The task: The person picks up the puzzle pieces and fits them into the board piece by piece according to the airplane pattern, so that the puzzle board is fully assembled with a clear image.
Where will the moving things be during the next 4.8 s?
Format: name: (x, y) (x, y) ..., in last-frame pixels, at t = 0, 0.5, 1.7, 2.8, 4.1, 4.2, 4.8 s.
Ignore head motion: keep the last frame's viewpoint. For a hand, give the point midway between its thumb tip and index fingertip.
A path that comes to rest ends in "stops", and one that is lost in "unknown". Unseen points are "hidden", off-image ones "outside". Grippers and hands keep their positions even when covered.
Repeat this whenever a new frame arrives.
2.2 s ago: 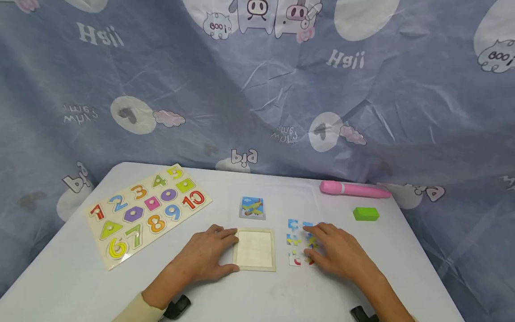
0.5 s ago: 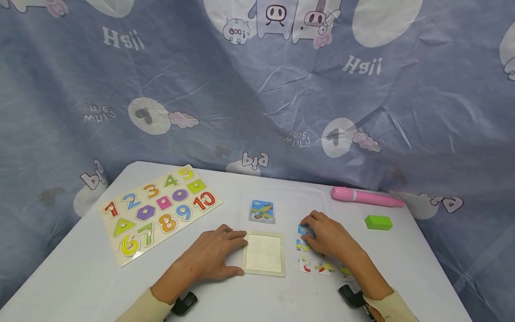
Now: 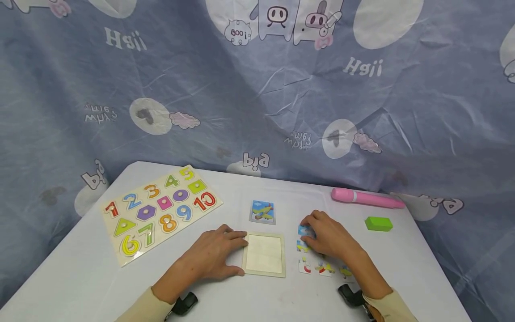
blue sky puzzle piece with cloud: (303, 231) (298, 229) (280, 229) (259, 237) (253, 240) stops
right hand: (309, 233) (304, 232) (285, 232) (264, 239) (258, 243) stops

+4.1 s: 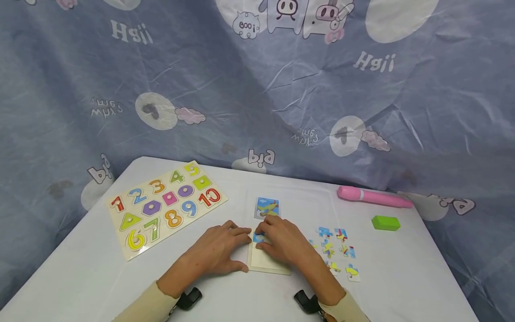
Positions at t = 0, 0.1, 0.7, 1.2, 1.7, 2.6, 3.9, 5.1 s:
right hand: (263, 241) (263, 241) (267, 240) (272, 239) (283, 240) (304, 244) (314, 247) (312, 245)

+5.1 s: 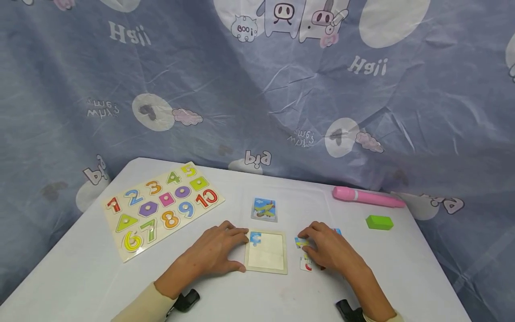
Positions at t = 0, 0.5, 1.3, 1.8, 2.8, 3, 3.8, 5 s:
blue and yellow puzzle piece: (302, 242) (301, 242) (293, 240) (286, 235) (270, 237) (266, 239) (256, 246) (254, 247)
right hand: (309, 244) (307, 244) (298, 241) (291, 237) (275, 238) (272, 240) (262, 248) (260, 250)

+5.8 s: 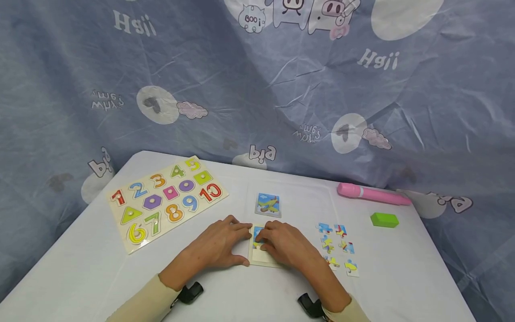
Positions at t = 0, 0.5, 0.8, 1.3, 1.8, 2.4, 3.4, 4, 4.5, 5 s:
right hand: (265, 245) (264, 245) (265, 245) (265, 244) (264, 245) (267, 243) (293, 243) (301, 250) (308, 257) (314, 259)

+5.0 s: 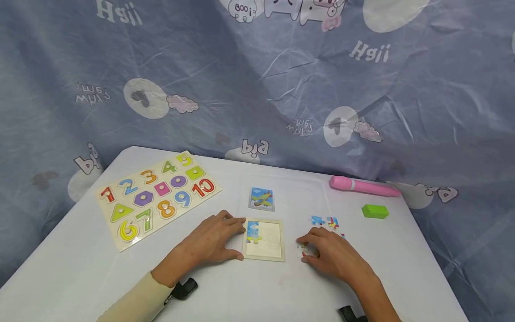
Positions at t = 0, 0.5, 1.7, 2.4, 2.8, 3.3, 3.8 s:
white puzzle piece with red mark: (303, 250) (303, 251) (290, 246) (274, 242) (267, 242) (258, 246) (254, 249)
right hand: (307, 252) (308, 253) (294, 246) (279, 242) (272, 242) (262, 245) (258, 248)

